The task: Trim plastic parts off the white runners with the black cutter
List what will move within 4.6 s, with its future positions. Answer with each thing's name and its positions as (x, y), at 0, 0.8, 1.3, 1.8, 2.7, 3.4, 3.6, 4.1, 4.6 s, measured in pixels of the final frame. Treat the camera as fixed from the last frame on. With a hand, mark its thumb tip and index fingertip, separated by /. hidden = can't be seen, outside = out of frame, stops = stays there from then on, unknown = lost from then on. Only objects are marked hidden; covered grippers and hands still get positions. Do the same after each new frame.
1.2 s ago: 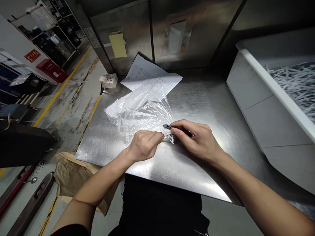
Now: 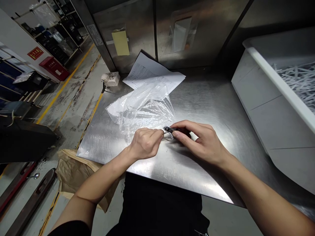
black cutter: (170, 130) (172, 132) (171, 128) (176, 122) (175, 127) (174, 126) (173, 126) (174, 125) (171, 130)
white plastic runner: (167, 135) (168, 137) (169, 135) (155, 126) (159, 127) (159, 127) (160, 127) (159, 127) (160, 130)
left hand: (160, 135)/(160, 140) (157, 134)/(161, 137) (163, 136)/(163, 138) (153, 127)/(157, 130) (157, 129)/(157, 135) (157, 130)/(157, 136) (157, 129)/(158, 134) (154, 127)/(156, 130) (154, 128)/(156, 130)
right hand: (174, 132)/(170, 130) (174, 134)/(171, 132) (172, 128)/(171, 131) (179, 123)/(176, 122) (179, 128)/(173, 125) (178, 128)/(173, 125) (177, 126)/(172, 126) (176, 125)/(172, 125) (174, 130)/(170, 128)

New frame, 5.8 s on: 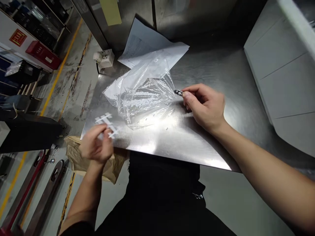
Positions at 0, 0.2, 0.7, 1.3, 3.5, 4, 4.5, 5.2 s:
white plastic runner: (107, 126) (67, 149) hidden hidden hidden hidden hidden hidden
left hand: (107, 129)/(107, 124) (72, 154)/(70, 152) (153, 134)/(156, 131) (165, 127)/(163, 129) unknown
right hand: (183, 92)/(180, 94) (181, 94)/(178, 95) (184, 91)/(182, 93) (183, 91)/(181, 92) (186, 86)/(181, 90) stops

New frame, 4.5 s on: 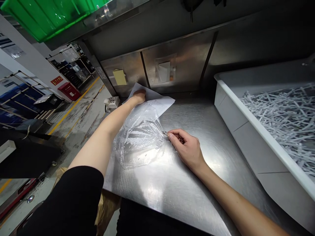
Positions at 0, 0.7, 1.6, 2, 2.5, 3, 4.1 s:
black cutter: (166, 134) (166, 134) (166, 134) (165, 134) (172, 128) (172, 128) (181, 122)
printed paper sheets: (153, 101) (144, 101) (150, 103) (152, 104) (154, 100) (147, 93) (166, 98)
right hand: (169, 133)/(168, 136) (169, 133)/(168, 136) (168, 134)/(167, 136) (168, 133)/(167, 136) (174, 129)/(173, 131) (176, 128)/(174, 130) (187, 123)/(182, 126)

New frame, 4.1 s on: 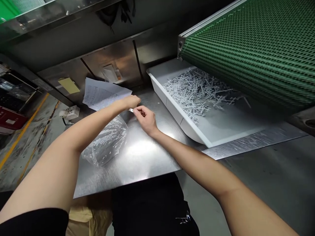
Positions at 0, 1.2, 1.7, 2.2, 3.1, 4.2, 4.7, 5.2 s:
black cutter: (132, 110) (139, 104) (136, 107) (134, 109) (121, 133) (117, 141) stops
white plastic runner: hidden outside outside (215, 100) (127, 144) (126, 144) (127, 145) (129, 146)
right hand: (135, 110)/(135, 113) (140, 104)/(139, 107) (137, 106)/(138, 109) (136, 107)/(136, 109) (121, 135)/(123, 135) (120, 142)/(117, 140) (119, 143)/(117, 141) (120, 141)/(120, 142)

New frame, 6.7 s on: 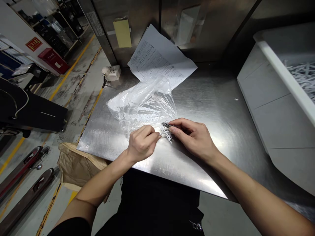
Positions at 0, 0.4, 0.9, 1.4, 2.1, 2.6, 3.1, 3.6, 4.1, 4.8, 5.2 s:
white plastic runner: (166, 134) (164, 130) (162, 128) (162, 129) (161, 130) (161, 130) (161, 130) (167, 131) (168, 133) stops
left hand: (159, 135)/(157, 139) (157, 133)/(157, 135) (154, 130)/(155, 132) (154, 130)/(156, 131) (154, 129)/(154, 133) (154, 130)/(154, 133) (155, 130)/(154, 134) (159, 134)/(159, 137) (160, 135)/(160, 138) (161, 136)/(158, 141) (161, 136)/(157, 142)
right hand: (169, 127)/(167, 126) (172, 124)/(170, 123) (173, 126)/(170, 125) (174, 126)/(170, 126) (173, 129)/(170, 129) (172, 130)/(168, 128) (171, 128)/(169, 130) (174, 124)/(171, 121) (172, 127)/(170, 124) (172, 125)/(170, 125) (171, 129)/(169, 127)

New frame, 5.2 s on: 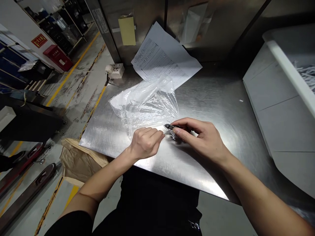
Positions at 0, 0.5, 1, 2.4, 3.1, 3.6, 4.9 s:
black cutter: (171, 127) (170, 127) (176, 121) (173, 125) (172, 128) (169, 128) hidden
white plastic runner: (169, 133) (169, 133) (165, 128) (164, 128) (162, 128) (160, 128) hidden
left hand: (163, 134)/(158, 140) (162, 134)/(158, 140) (156, 130)/(156, 136) (152, 129)/(155, 133) (151, 128)/(154, 132) (151, 128)/(153, 132) (80, 172)/(80, 179)
right hand: (173, 128)/(171, 126) (172, 127)/(170, 126) (179, 121)/(175, 121) (177, 124)/(172, 124) (176, 129)/(171, 126) (172, 129)/(168, 126) unknown

